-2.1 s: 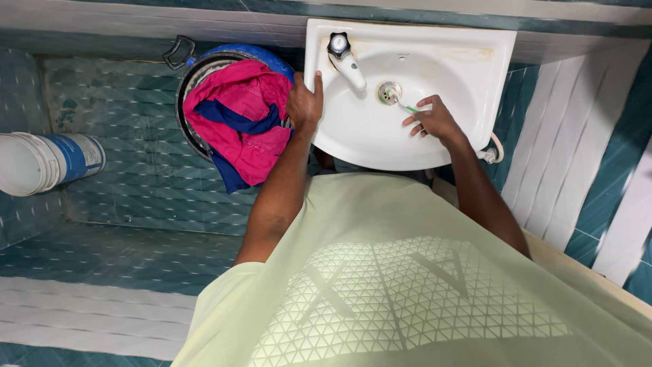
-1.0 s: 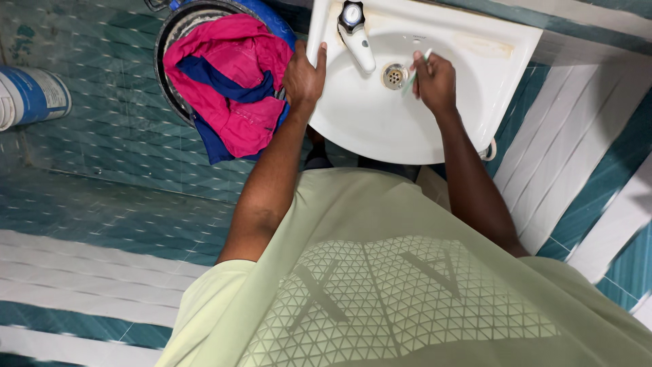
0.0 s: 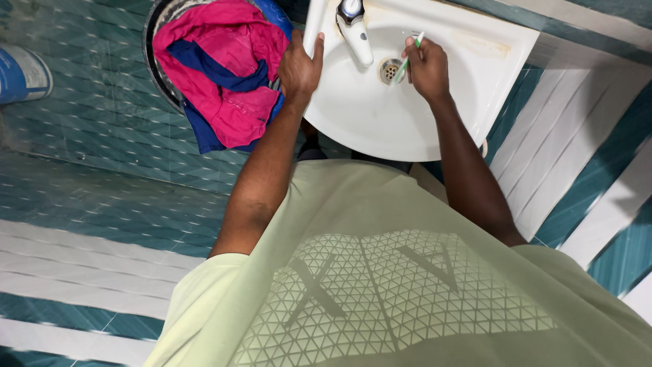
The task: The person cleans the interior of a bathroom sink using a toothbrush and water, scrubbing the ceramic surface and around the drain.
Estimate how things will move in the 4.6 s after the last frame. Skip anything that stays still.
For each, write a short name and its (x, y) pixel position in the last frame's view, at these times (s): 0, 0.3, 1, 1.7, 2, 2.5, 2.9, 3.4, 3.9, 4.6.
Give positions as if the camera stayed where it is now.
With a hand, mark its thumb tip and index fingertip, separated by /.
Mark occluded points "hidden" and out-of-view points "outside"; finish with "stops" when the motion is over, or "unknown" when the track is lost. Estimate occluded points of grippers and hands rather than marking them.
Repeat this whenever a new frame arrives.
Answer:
green and white toothbrush: (407, 59) (410, 31) (404, 73) (404, 41) (365, 83) (305, 96) (325, 80) (390, 134) (419, 142) (447, 157)
black and chrome tap knob: (351, 6) (351, 6) (351, 6) (351, 6) (351, 6) (351, 6) (351, 6) (344, 3) (335, 22) (335, 22)
left hand: (321, 36)/(302, 36) (322, 34)/(300, 32) (320, 36)/(297, 30) (317, 29)/(296, 27) (316, 32)/(300, 32) (276, 122)/(282, 122) (252, 127)/(248, 122) (352, 21)/outside (344, 71)/(353, 81) (344, 60)/(360, 64)
right hand: (407, 42)/(404, 59) (413, 28)/(410, 33) (393, 63)/(397, 74) (402, 27)/(400, 29) (369, 92)/(362, 86) (294, 107)/(298, 104) (315, 83)/(315, 82) (396, 137)/(391, 134) (422, 146)/(418, 141) (451, 164)/(446, 157)

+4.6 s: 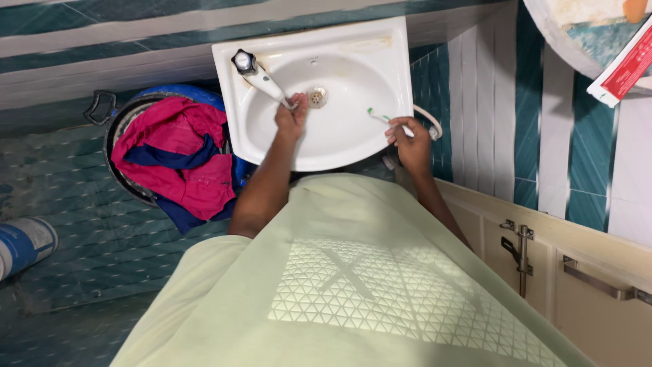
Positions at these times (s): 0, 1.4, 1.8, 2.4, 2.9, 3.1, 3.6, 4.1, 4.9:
green and white toothbrush: (391, 122) (399, 115) (404, 119) (398, 117) (353, 145) (348, 146) (350, 148) (362, 136) (363, 136)
left hand: (284, 98)/(297, 94) (323, 141)/(325, 143) (280, 101)/(289, 103) (330, 142)/(326, 138) (321, 137)/(320, 135) (317, 138)/(315, 133) (310, 142)/(307, 135) (334, 141)/(336, 135) (333, 136)/(332, 131)
right hand: (397, 125)/(391, 123) (406, 118)/(400, 117) (409, 121)/(403, 120) (403, 119)/(397, 119) (360, 148)/(353, 144) (355, 154)/(349, 149) (355, 154)/(359, 157) (370, 137)/(367, 134) (369, 140)/(367, 137)

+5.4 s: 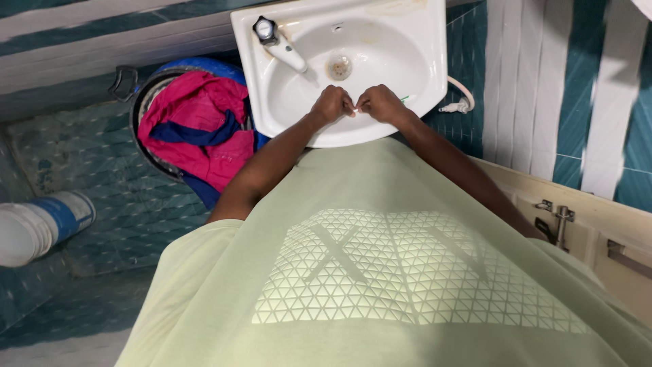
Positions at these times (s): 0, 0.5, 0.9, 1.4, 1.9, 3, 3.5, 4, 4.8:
green and white toothbrush: (382, 105) (384, 101) (384, 102) (388, 99) (328, 87) (335, 100) (320, 118) stops
left hand: (352, 114)/(353, 109) (313, 108)/(312, 105) (315, 105)/(309, 105) (315, 106)/(309, 106) (297, 102)/(294, 91) (307, 86)/(311, 84) (290, 104)/(291, 104) stops
right hand: (363, 110)/(360, 105) (364, 112)/(363, 108) (364, 112)/(362, 109) (367, 110)/(366, 108) (322, 86)/(321, 87) (336, 74)/(328, 76) (357, 56)/(355, 53) (367, 37)/(365, 28) (355, 30)/(345, 26)

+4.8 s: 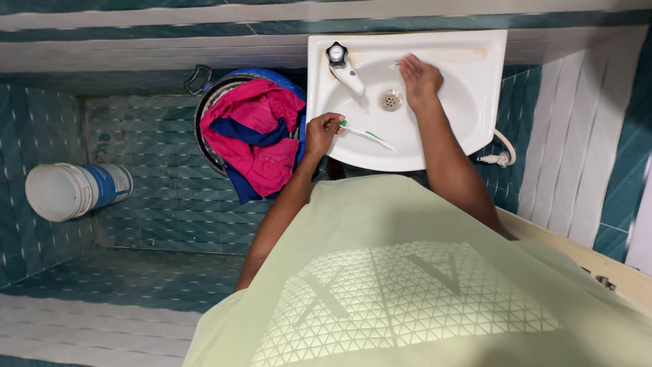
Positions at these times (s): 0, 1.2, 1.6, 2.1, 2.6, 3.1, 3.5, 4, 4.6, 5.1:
green and white toothbrush: (368, 135) (357, 147) (357, 147) (351, 152) (339, 135) (337, 87) (335, 90) (336, 131) (322, 107) (321, 81)
black and chrome tap knob: (336, 53) (336, 53) (336, 53) (336, 53) (336, 53) (336, 53) (336, 53) (345, 37) (327, 47) (327, 47)
left hand: (340, 120)/(341, 117) (325, 141)/(328, 140) (324, 145)/(328, 143) (321, 148)/(324, 146) (313, 124)/(315, 123) (304, 111)/(303, 106) (331, 55)/(318, 46) (356, 43)/(354, 29) (280, 91)/(281, 91) (283, 128)/(282, 127)
right hand: (415, 61)/(406, 55) (366, 50)/(358, 56) (368, 95)/(359, 94) (333, 120)/(321, 85) (335, 134)/(333, 130) (339, 105)/(342, 91) (330, 103)/(337, 87) (338, 142)/(337, 127) (317, 125)/(323, 107) (315, 106)/(320, 91)

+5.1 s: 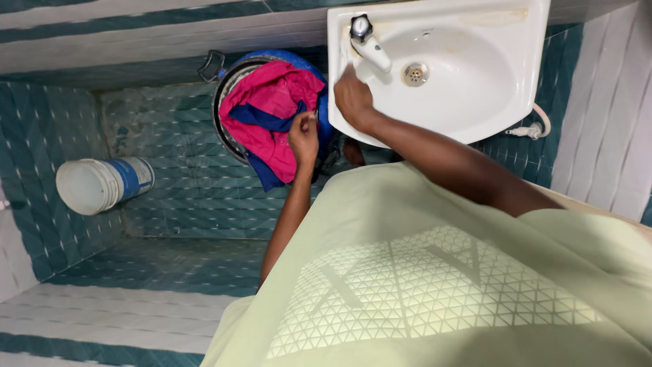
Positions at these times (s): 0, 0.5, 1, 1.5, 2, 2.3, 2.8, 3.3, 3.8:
green and white toothbrush: (348, 61) (361, 98) (349, 87) (351, 83) (353, 79) (358, 106) (394, 100) (400, 109) (369, 79)
left hand: (310, 117)/(309, 115) (325, 85)/(326, 82) (317, 81)/(325, 76) (316, 80)/(323, 75) (315, 75)/(323, 69) (315, 75)/(322, 71) (317, 78)/(324, 73) stops
right hand: (344, 90)/(348, 73) (355, 117)/(355, 119) (337, 103)/(342, 104) (348, 80)/(350, 87) (340, 88)/(347, 91) (357, 110)/(360, 118) (399, 109)/(393, 106) (410, 114)/(403, 114) (355, 91)/(360, 95)

